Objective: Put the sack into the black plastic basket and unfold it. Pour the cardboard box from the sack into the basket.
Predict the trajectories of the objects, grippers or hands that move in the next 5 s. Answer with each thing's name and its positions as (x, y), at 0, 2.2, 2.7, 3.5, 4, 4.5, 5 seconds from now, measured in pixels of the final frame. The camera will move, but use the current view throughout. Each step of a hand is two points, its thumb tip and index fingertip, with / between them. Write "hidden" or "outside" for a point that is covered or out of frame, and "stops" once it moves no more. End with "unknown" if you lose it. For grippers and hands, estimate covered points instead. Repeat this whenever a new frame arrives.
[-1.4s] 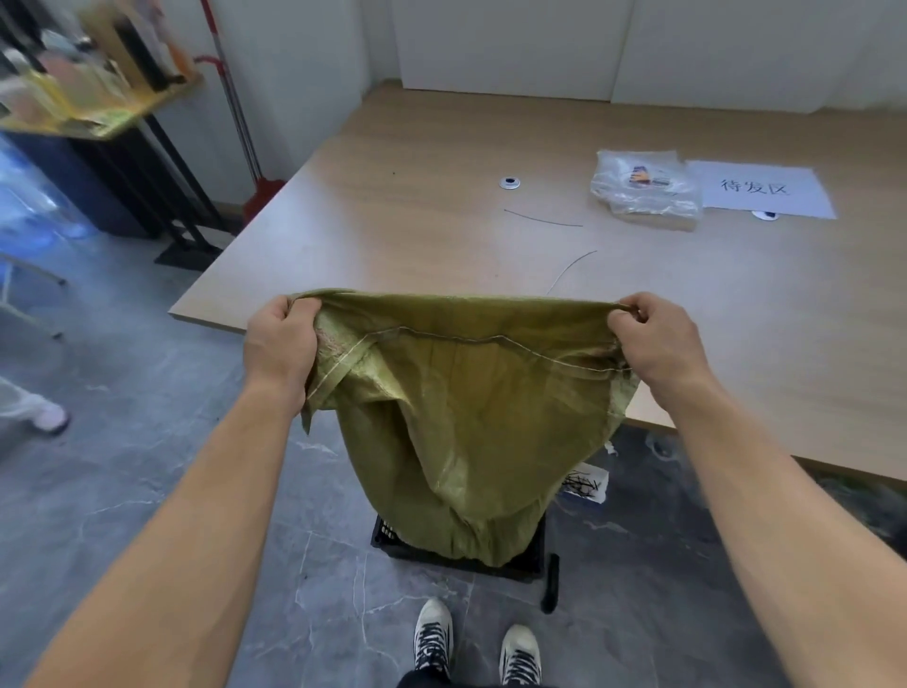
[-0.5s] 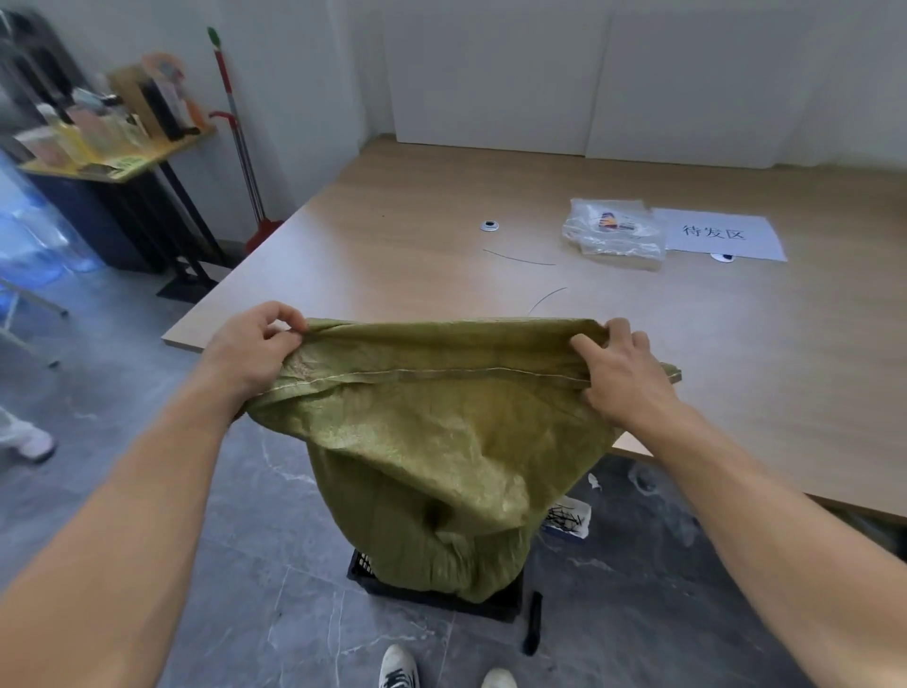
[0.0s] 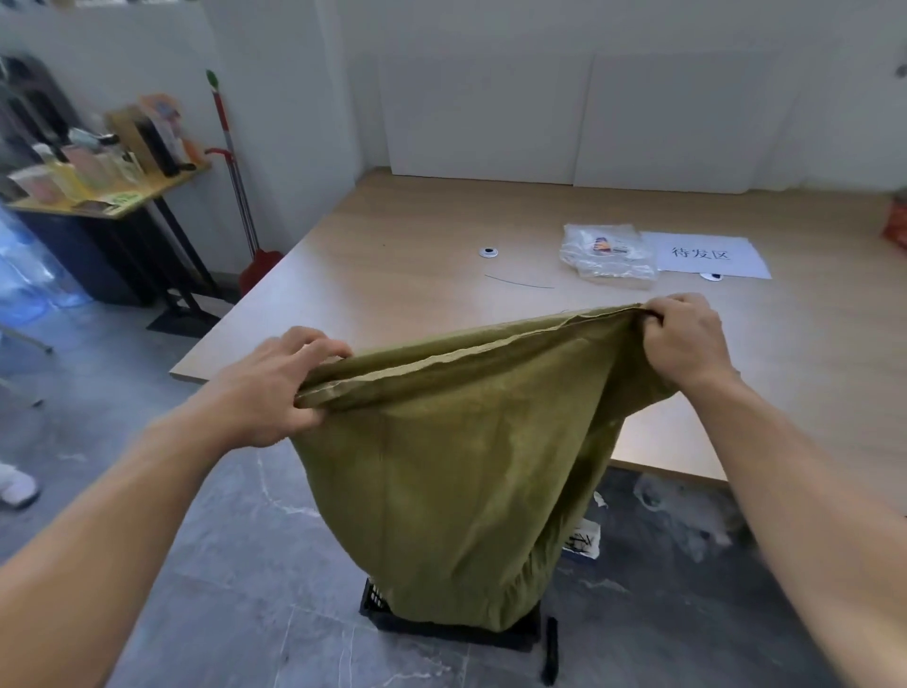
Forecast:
green woven sack: (461, 468) (456, 384) (446, 367) (453, 396) (417, 432) (436, 413) (450, 398)
left hand: (331, 417)/(352, 357) (400, 192)/(390, 192) (346, 184)/(348, 149) (346, 258)/(356, 259) (325, 271)/(326, 250) (355, 310)/(360, 256) (344, 268)/(350, 259)
right hand: (650, 314)/(637, 312) (610, 193)/(551, 223) (572, 207)/(566, 196) (546, 248)/(593, 173) (499, 329)/(500, 320) (520, 279)/(525, 272) (553, 230)/(560, 232)

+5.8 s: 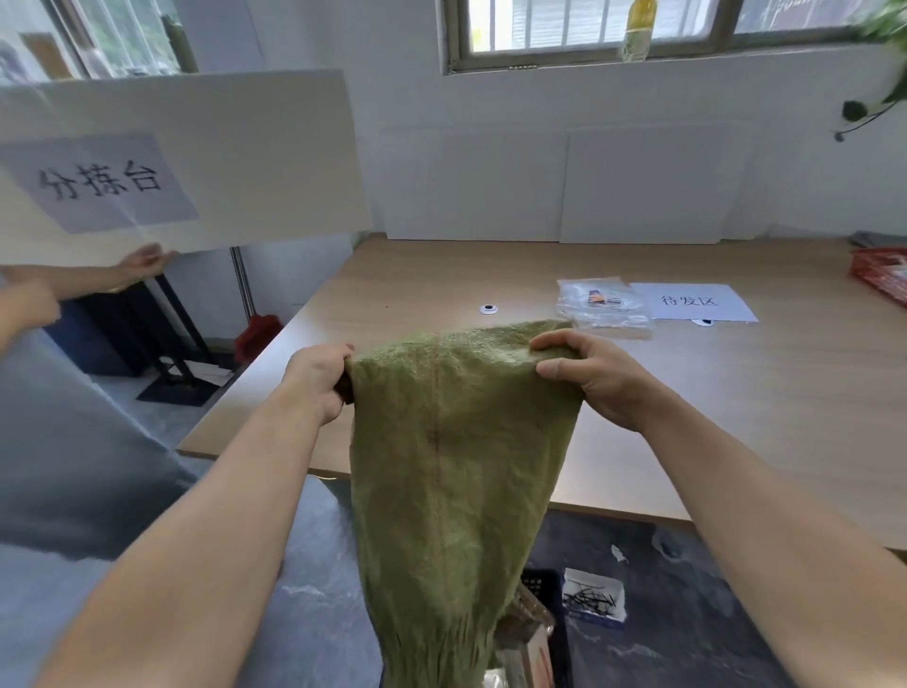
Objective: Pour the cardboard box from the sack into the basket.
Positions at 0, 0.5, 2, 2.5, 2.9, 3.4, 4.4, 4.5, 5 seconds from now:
green woven sack: (451, 489) (480, 495) (464, 493) (471, 485) (466, 483) (456, 489) (467, 503) (464, 505) (479, 505)
left hand: (355, 355)/(361, 352) (403, 392)/(389, 351) (396, 399)/(385, 378) (396, 390)/(396, 384) (386, 366)/(369, 356) (396, 375)/(393, 365) (377, 390)/(355, 374) (375, 389)/(357, 376) (400, 439)/(377, 379)
right hand: (535, 372)/(528, 350) (546, 386)/(550, 366) (552, 401)/(546, 366) (565, 364)/(567, 355) (555, 348)/(577, 310) (559, 371)/(557, 370) (550, 415)/(564, 332) (547, 421)/(555, 345) (581, 396)/(579, 388)

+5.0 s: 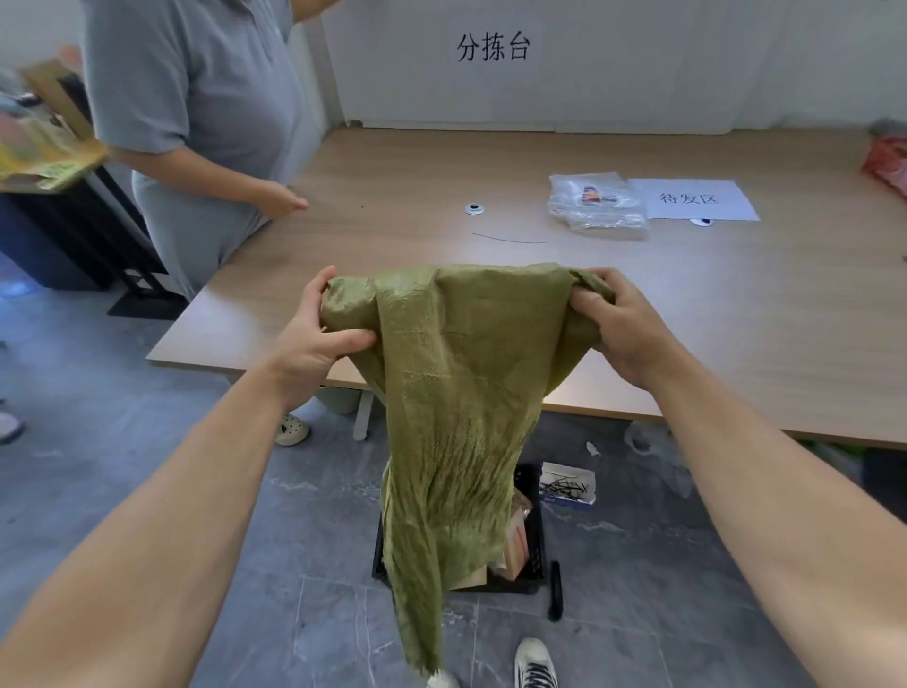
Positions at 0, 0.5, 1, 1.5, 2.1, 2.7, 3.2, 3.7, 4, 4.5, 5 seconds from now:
green woven sack: (456, 404) (447, 408) (446, 415) (432, 405) (451, 395) (444, 409) (452, 382) (452, 391) (443, 374) (456, 382) (463, 394)
left hand: (371, 338)/(344, 275) (350, 310)/(360, 309) (372, 325)/(335, 275) (362, 311)/(345, 304) (371, 340)/(351, 301) (365, 322)/(328, 277) (369, 328)/(342, 300) (375, 330)/(346, 287) (364, 322)/(336, 298) (385, 348)/(354, 303) (366, 313)/(336, 294)
right hand: (567, 290)/(566, 282) (537, 334)/(581, 243) (550, 296)/(557, 284) (528, 326)/(549, 247) (546, 280)/(565, 278) (543, 283)/(555, 273) (521, 326)/(548, 233) (539, 291)/(547, 294) (524, 335)/(547, 255) (543, 300)/(546, 278) (525, 331)/(544, 247)

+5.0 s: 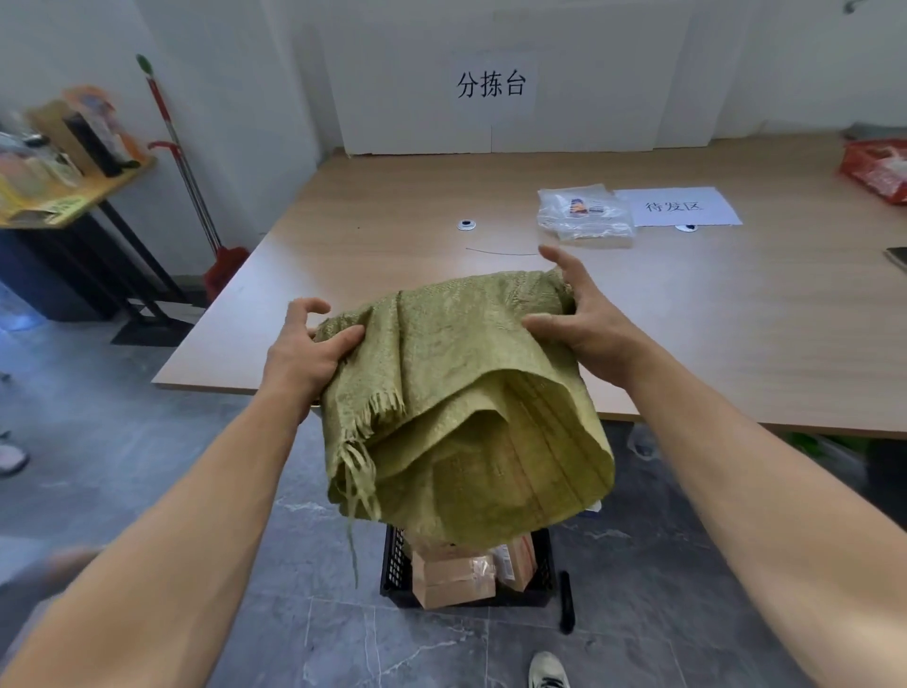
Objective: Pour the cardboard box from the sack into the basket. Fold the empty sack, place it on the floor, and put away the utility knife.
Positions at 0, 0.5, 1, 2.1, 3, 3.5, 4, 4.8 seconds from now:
green woven sack: (461, 397) (474, 373) (468, 351) (454, 351) (551, 413) (684, 534) (614, 635) (518, 644)
left hand: (365, 324)/(336, 308) (381, 368)/(350, 296) (378, 352)/(355, 308) (377, 392)/(386, 345) (486, 395)/(482, 375) (592, 526)/(582, 508) (552, 628)/(550, 619) (479, 629)/(473, 627)
right hand: (515, 334)/(531, 255) (529, 298)/(564, 258) (522, 326)/(559, 228) (555, 335)/(548, 358) (624, 417)/(633, 404) (738, 522)/(738, 521) (664, 632)/(673, 641) (551, 634)/(560, 636)

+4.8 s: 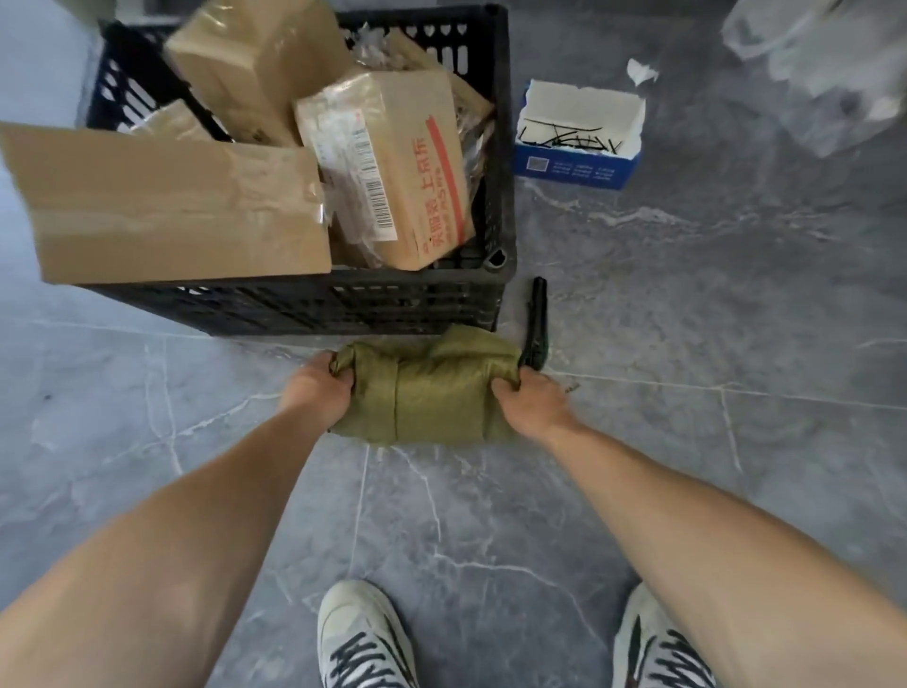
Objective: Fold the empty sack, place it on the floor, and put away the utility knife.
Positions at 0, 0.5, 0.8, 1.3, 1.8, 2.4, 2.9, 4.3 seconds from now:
green woven sack: (424, 390) (420, 383) (416, 388) (437, 389) (445, 384) (447, 384) (436, 372) (436, 372)
black and green utility knife: (537, 326) (537, 326) (537, 326) (537, 319) (536, 322) (558, 326) (691, 261) hidden
left hand: (349, 367)/(342, 364) (362, 352)/(340, 321) (376, 404)/(373, 366) (381, 388)/(378, 349) (397, 366)/(400, 343) (448, 369)/(452, 351) (610, 301)/(610, 265) unknown
right hand: (496, 375)/(515, 379) (486, 366)/(512, 327) (458, 397)/(469, 356) (534, 332)/(539, 327) (534, 326)/(557, 324) (547, 324)/(565, 331) (674, 262)/(685, 270) unknown

